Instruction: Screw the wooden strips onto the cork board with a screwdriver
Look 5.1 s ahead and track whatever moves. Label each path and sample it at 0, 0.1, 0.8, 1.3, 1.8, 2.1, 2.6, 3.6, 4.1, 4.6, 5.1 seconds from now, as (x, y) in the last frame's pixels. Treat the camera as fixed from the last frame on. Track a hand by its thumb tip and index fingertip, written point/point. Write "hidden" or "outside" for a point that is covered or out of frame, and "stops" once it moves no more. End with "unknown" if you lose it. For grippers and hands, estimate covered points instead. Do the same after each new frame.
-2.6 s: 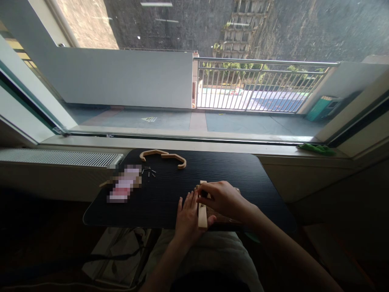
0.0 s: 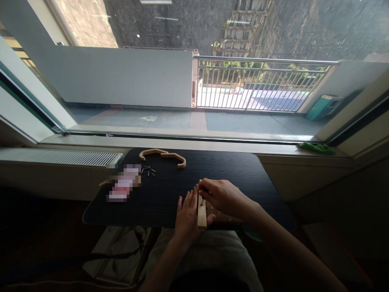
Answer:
right hand: (200, 192)/(199, 192) (200, 193)/(200, 193) (198, 196)/(206, 196) (194, 193)/(206, 195) (204, 192)/(198, 191) (202, 195)/(196, 196) (200, 192)/(197, 194) (197, 196)/(205, 194) (194, 194)/(206, 194) (193, 196)/(193, 195) (203, 197)/(195, 195)

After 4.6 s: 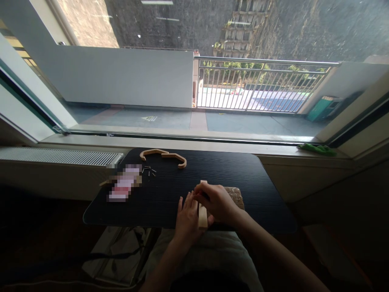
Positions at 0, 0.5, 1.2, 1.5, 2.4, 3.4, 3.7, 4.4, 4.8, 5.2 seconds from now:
right hand: (193, 197)/(194, 196) (204, 198)/(196, 196) (200, 194)/(195, 190) (198, 198)/(195, 194) (197, 196)/(204, 199) (199, 191)/(200, 190) (208, 193)/(203, 194) (205, 193)/(194, 187) stops

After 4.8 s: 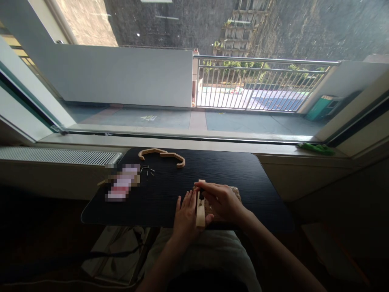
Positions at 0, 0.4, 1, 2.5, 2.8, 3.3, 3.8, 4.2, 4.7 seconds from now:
right hand: (203, 193)/(192, 185) (200, 193)/(193, 186) (197, 194)/(196, 190) (195, 192)/(201, 195) (194, 194)/(192, 187) (205, 194)/(192, 192) (203, 191)/(192, 190) (200, 193)/(192, 191) (197, 196)/(194, 192)

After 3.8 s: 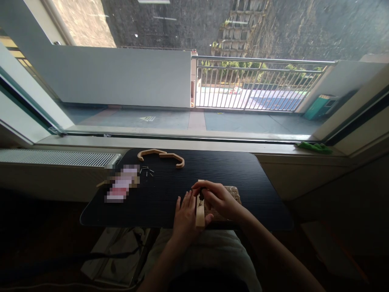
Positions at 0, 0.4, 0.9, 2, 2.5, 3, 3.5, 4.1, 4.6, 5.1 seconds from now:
right hand: (202, 191)/(191, 190) (199, 193)/(192, 191) (196, 197)/(193, 192) (195, 195)/(205, 196) (197, 191)/(207, 196) (196, 193)/(197, 193) (203, 191)/(199, 188) (199, 193)/(198, 190) (198, 196)/(200, 194) (197, 196)/(205, 195)

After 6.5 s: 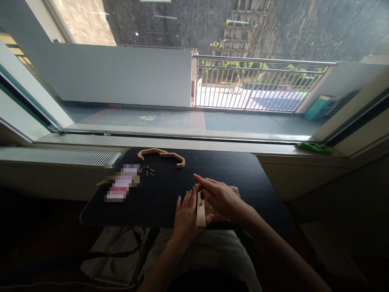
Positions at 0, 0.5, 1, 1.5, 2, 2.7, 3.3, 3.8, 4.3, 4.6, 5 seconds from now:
right hand: (203, 190)/(191, 177) (207, 191)/(194, 187) (202, 196)/(195, 192) (200, 194)/(198, 190) (200, 193)/(208, 195) (200, 190)/(209, 196) (198, 187)/(200, 190) (200, 193)/(196, 194) (201, 192)/(194, 190) (206, 192)/(196, 189) (202, 197)/(193, 193)

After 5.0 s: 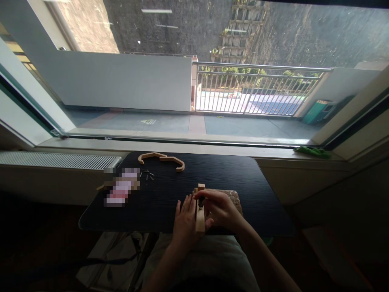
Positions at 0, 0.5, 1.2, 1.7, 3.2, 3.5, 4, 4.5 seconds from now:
right hand: (202, 202)/(193, 198) (201, 201)/(195, 196) (201, 199)/(200, 195) (204, 197)/(209, 199) (199, 198)/(196, 197) (207, 197)/(195, 189) (205, 196)/(196, 193) (203, 197)/(198, 196)

